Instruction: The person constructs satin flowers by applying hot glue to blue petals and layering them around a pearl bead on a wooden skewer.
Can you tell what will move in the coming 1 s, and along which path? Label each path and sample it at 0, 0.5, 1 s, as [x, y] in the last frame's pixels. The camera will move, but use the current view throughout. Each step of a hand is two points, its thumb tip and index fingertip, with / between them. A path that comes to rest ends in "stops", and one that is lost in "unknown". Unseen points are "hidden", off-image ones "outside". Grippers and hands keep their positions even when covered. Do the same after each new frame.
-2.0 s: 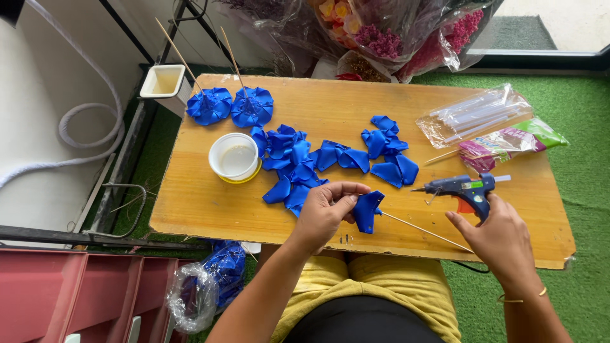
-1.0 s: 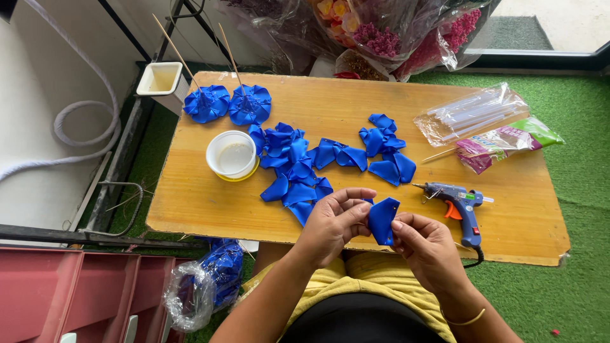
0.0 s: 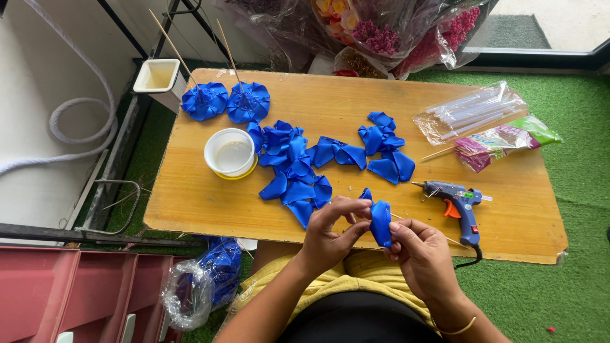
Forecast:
blue satin petal: [381, 224] [383, 225] [364, 220]
left hand: [372, 225]/[368, 205] [381, 230]/[345, 182] [358, 227]/[327, 178]
right hand: [392, 225]/[393, 236] [392, 229]/[389, 235] [405, 226]/[415, 206]

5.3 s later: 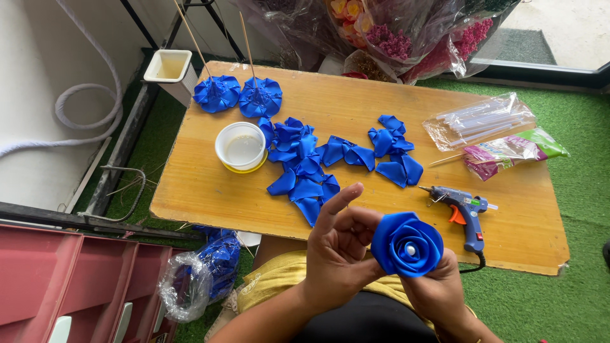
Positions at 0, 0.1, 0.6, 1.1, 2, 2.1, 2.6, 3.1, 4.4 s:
blue satin rose with pearl on a wooden skewer: [409, 247] [408, 247] [406, 257] [402, 260] [391, 257] [396, 252] [404, 254] [408, 267] [386, 191]
left hand: [398, 266]/[357, 187] [396, 264]/[357, 184] [394, 282]/[387, 192] [396, 280]/[387, 182] [396, 274]/[388, 189] [398, 278]/[388, 187] [396, 266]/[373, 278] [395, 263]/[367, 281] [334, 194]/[347, 171]
right hand: outside/[385, 336] [380, 293]/[380, 283] [389, 268]/[395, 271] [387, 272]/[391, 274] [380, 272]/[384, 277] [381, 270]/[385, 264] [400, 258]/[398, 264] [389, 264]/[394, 259] [412, 214]/[414, 211]

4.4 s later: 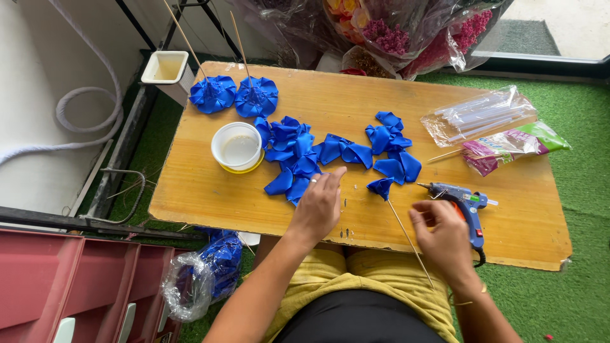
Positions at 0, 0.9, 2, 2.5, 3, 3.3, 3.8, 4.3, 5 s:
blue hot glue gun: [464, 202] [464, 202] [464, 202] [464, 202] [464, 202] [464, 201] [461, 204] [482, 223] [463, 230]
blue satin petal: [358, 154] [394, 191] [397, 229] [395, 228] [394, 230] [350, 208] [353, 215] [362, 226] [363, 229]
left hand: [332, 192]/[344, 168] [385, 197]/[383, 196] [394, 237]/[383, 196] [389, 234]/[355, 172] [388, 234]/[355, 176] [347, 213]/[309, 165] [348, 223]/[325, 167] [363, 236]/[336, 174] [360, 241]/[341, 177]
right hand: [411, 211]/[413, 208] [395, 203]/[392, 210] [401, 220]/[398, 225] [420, 232]/[418, 226] [407, 236]/[414, 231] [466, 214]/[489, 213] [463, 224]/[470, 232] [452, 255]/[478, 249] [442, 258]/[465, 249]

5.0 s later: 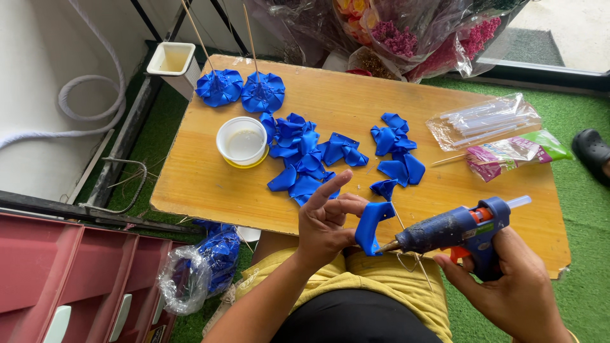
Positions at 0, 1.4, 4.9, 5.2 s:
blue hot glue gun: [467, 232] [484, 208] [478, 209] [478, 209]
blue satin rose with pearl on a wooden skewer: [384, 189] [384, 189] [409, 257] [403, 243]
blue satin petal: [371, 226] [363, 220] [383, 252] hidden
left hand: [365, 239]/[348, 175] [361, 232]/[343, 175] [387, 260]/[358, 187] [381, 251]/[358, 197]
right hand: [445, 259]/[468, 251] [460, 239]/[496, 249] unknown

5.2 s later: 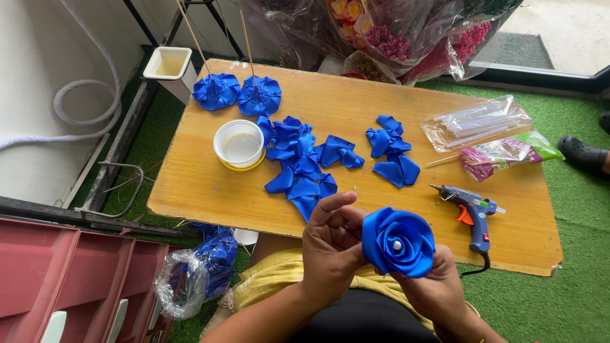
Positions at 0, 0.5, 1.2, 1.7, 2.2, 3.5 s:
blue satin rose with pearl on a wooden skewer: [398, 243] [391, 234] [385, 243] [382, 250] [377, 253] [380, 205]
left hand: [376, 250]/[354, 198] [370, 250]/[349, 205] [371, 261]/[359, 229] [375, 274]/[354, 194] [376, 267]/[355, 195] [295, 208]/[307, 223]
right hand: [384, 267]/[391, 273] [390, 262]/[389, 269] [382, 263]/[382, 258] [378, 268]/[381, 266] [373, 267]/[389, 280] [397, 227]/[396, 221]

